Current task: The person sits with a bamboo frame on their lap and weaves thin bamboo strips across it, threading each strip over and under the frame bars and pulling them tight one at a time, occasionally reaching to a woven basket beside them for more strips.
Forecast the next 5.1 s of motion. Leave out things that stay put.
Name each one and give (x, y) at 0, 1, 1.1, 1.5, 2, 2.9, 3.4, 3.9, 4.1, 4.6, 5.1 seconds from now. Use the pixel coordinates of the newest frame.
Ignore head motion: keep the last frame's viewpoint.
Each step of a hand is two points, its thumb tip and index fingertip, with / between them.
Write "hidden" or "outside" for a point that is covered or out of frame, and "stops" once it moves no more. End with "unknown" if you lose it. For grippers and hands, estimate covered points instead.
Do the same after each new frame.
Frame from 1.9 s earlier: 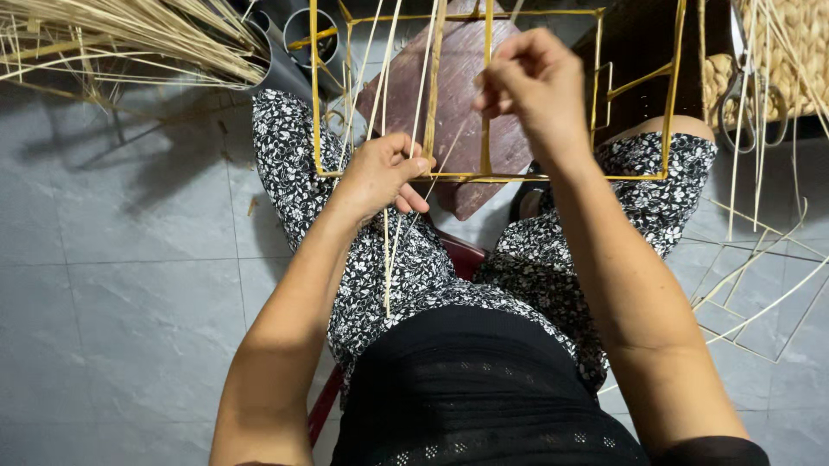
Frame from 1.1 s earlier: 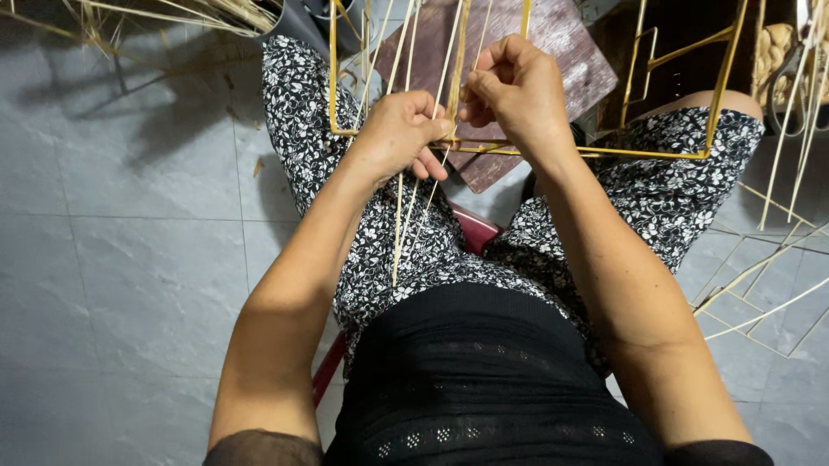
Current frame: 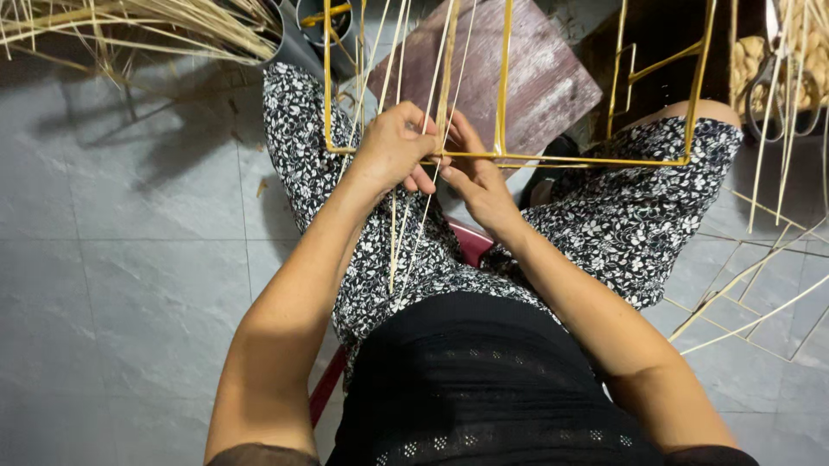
yellow rectangular box frame: (508, 45) (506, 40) (505, 41) (504, 37) (503, 35) (502, 32) (495, 26) (495, 15) (497, 18) stops
flat tan wrapping strip: (448, 65) (457, 171) (453, 178) (488, 67) (466, 91) (502, 100) (493, 43) outside (494, 1) (495, 6) (496, 9)
thin pale bamboo strip: (453, 97) (438, 89) (435, 89) (432, 84) (435, 83) (442, 76) (448, 74) (442, 37) (444, 36) (443, 44) (447, 47)
left hand: (437, 140)/(430, 131) (437, 138)/(439, 141) (436, 148)/(438, 141) (444, 138)/(433, 141) (442, 137)/(439, 150) (441, 141)/(441, 127) (448, 136)/(445, 148) stops
right hand: (441, 171)/(452, 110) (471, 188)/(465, 207) (464, 188)/(457, 209) (491, 156)/(473, 147) (453, 173)/(448, 159) (503, 81)/(479, 77) (728, 20)/(707, 15) (816, 47)/(823, 50) outside outside outside

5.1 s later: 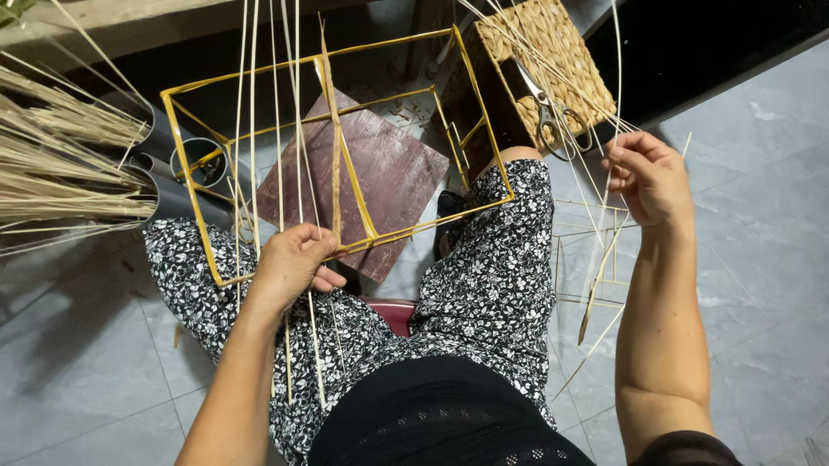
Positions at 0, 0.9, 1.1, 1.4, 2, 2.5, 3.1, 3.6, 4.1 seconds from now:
yellow rectangular box frame: (341, 145) (345, 155) (346, 157) (347, 157) (347, 158) (347, 157) (350, 165) (347, 159) (347, 155)
flat tan wrapping strip: (335, 136) (331, 175) (332, 178) (333, 177) (332, 178) (332, 178) (334, 188) (331, 180) (336, 186)
thin pale bamboo strip: (308, 171) (316, 197) (318, 200) (320, 199) (318, 200) (319, 198) (299, 209) (318, 200) (319, 195)
thin pale bamboo strip: (617, 123) (345, 194) (361, 193) (369, 184) (377, 166) (349, 198) (343, 215) (341, 207) (340, 200)
right hand: (618, 145)/(618, 142) (345, 174)/(347, 173) (364, 152)/(365, 153) (387, 120)/(387, 121) (383, 133)/(385, 134) (349, 186)/(353, 185) (352, 285)/(350, 292) (348, 302)/(356, 313) (357, 268)/(351, 229)

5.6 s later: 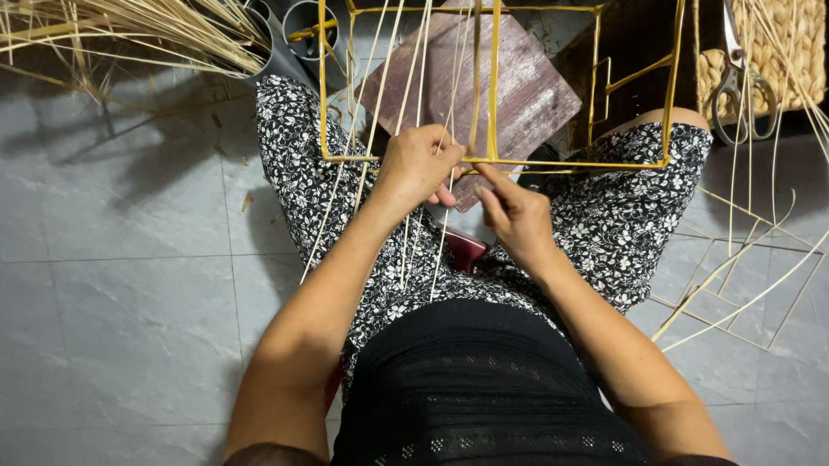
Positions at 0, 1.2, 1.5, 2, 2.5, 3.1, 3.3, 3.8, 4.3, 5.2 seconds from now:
yellow rectangular box frame: (495, 54) (495, 54) (495, 55) (494, 54) (496, 40) (494, 27) (496, 27) (494, 30) (494, 48) (495, 52)
flat tan wrapping strip: (477, 71) (495, 77) (467, 168) (492, 182) (533, 143) (487, 34) (490, 30) (488, 37) (489, 64) (476, 69)
thin pale bamboo strip: (422, 91) (424, 89) (423, 89) (441, 85) (433, 79) (458, 21) (443, 37) (441, 46) (434, 80) (452, 81)
thin pale bamboo strip: (457, 104) (462, 103) (470, 104) (457, 100) (463, 92) (458, 66) (460, 63) (462, 69) (464, 97) (465, 96)
thin pale bamboo strip: hidden hidden hidden hidden hidden hidden (774, 13) (799, 28) outside (571, 63)
left hand: (460, 149)/(455, 160) (466, 151)/(465, 145) (464, 153)/(459, 168) (444, 142)/(447, 137) (464, 163)/(470, 145) (470, 147)/(468, 156) stops
right hand: (480, 191)/(479, 165) (485, 195)/(487, 167) (477, 195)/(483, 165) (504, 190)/(495, 199) (526, 102)/(510, 114) (778, 28)/(778, 31) (766, 45)/(772, 50) (823, 47)/(825, 50) outside outside

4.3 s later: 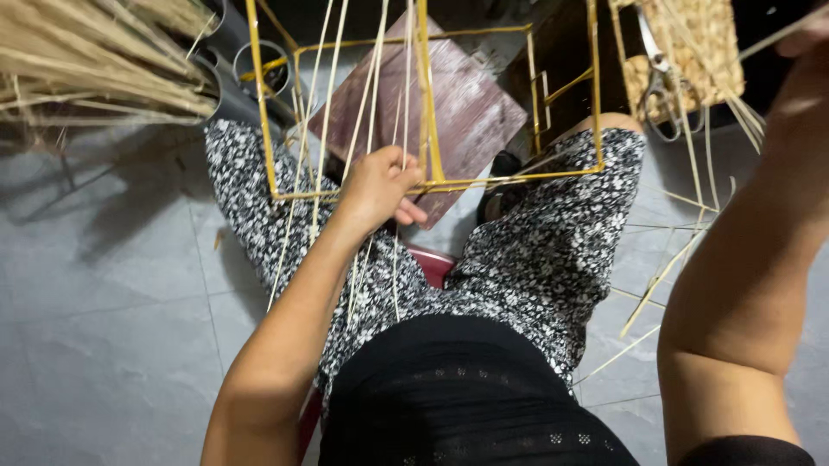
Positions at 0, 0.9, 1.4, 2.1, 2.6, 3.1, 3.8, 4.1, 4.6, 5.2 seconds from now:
flat tan wrapping strip: (422, 91) (410, 96) (413, 119) (412, 113) (412, 103) (408, 97) (392, 92) (393, 100) (440, 188) (461, 181)
thin pale bamboo strip: (373, 110) (390, 110) (372, 128) (370, 126) stops
thin pale bamboo strip: (404, 123) (405, 122) (406, 136) (404, 136) (401, 128) (402, 122) (401, 121) (402, 122) (395, 124) (387, 125)
thin pale bamboo strip: (725, 65) (491, 85) (431, 123) (431, 118) (422, 128) (418, 135) (421, 133) (420, 134) (413, 137) (412, 137)
right hand: outside/(797, 36) outside/(521, 21) (433, 73)/(437, 83) (428, 96)/(436, 99) (423, 243)/(415, 246) (421, 240)/(416, 254) (405, 202)/(404, 186) (416, 202)/(409, 193) (452, 191)/(447, 199) (472, 171)/(456, 169)

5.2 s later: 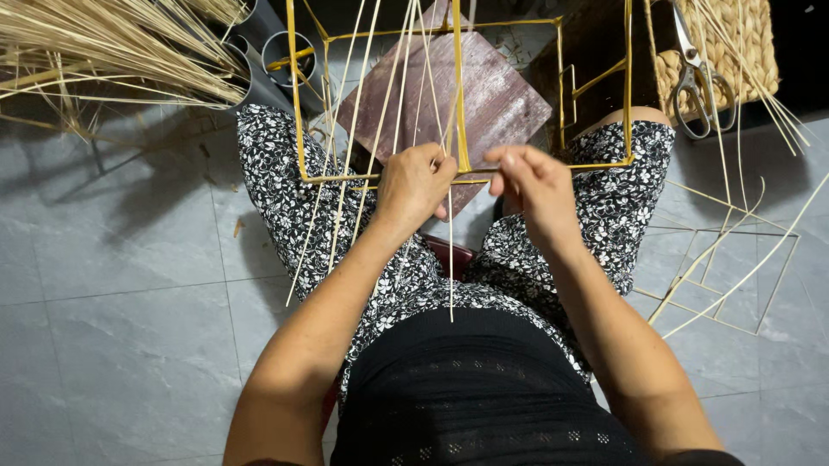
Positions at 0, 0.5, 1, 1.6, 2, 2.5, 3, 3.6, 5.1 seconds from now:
flat tan wrapping strip: (490, 168) (478, 186) (497, 159) (486, 146) (475, 83) (447, 181) (464, 185) (485, 146) (523, 207)
left hand: (453, 156)/(448, 176) (440, 152)/(449, 160) (450, 164)/(448, 144) (454, 177)/(449, 157) (456, 173)/(447, 183) (450, 161)/(448, 176) (452, 162)/(450, 174) (462, 168)/(454, 162) (473, 159)/(463, 160)
right hand: (502, 158)/(485, 156) (484, 191)/(476, 200) (484, 142)/(467, 147) (454, 108)/(448, 122) (504, 165)/(494, 175) (510, 188)/(504, 195) (469, 195)/(462, 204) (521, 157)/(495, 149) (504, 180)/(484, 186)

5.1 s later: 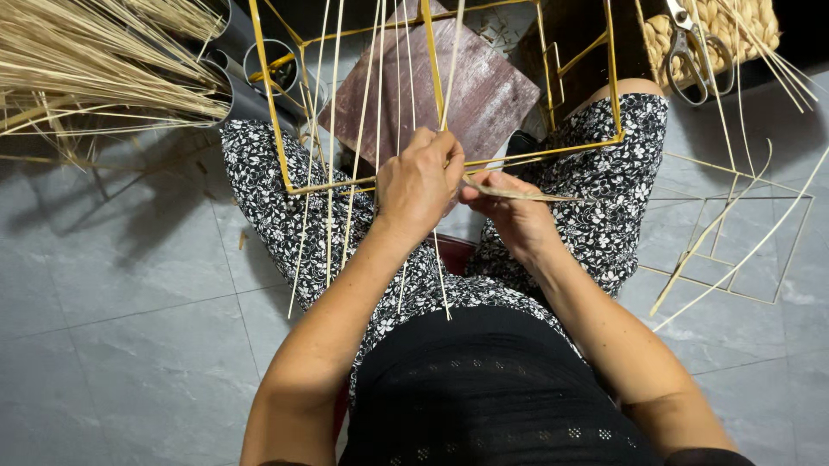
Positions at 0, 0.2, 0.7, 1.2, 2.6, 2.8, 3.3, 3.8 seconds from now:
yellow rectangular box frame: (433, 57) (434, 58) (435, 52) (434, 53) (434, 42) (437, 33) (444, 33) (446, 34)
flat tan wrapping strip: (518, 195) (469, 168) (478, 127) (468, 114) (472, 82) (468, 75) (474, 74) (470, 82)
thin pale bamboo strip: (380, 104) (379, 107) (380, 99) (380, 99) (381, 67) (385, 64) stops
thin pale bamboo strip: (399, 106) (399, 107) (399, 102) (398, 102) (401, 77) (404, 73) stops
thin pale bamboo strip: (414, 116) (414, 117) (414, 115) (414, 116) (425, 94) (427, 89) stops
left hand: (461, 152)/(452, 154) (451, 160)/(453, 159) (455, 169)/(448, 160) (460, 160)/(455, 154) (467, 153)/(461, 155) (467, 152)/(460, 154) stops
right hand: (496, 169)/(476, 178) (481, 189)/(474, 174) (472, 142)/(475, 140) (480, 190)/(476, 170) (721, 39)/(718, 34) (713, 21)/(721, 20) (717, 5)/(727, 9) (725, 5)/(722, 17)

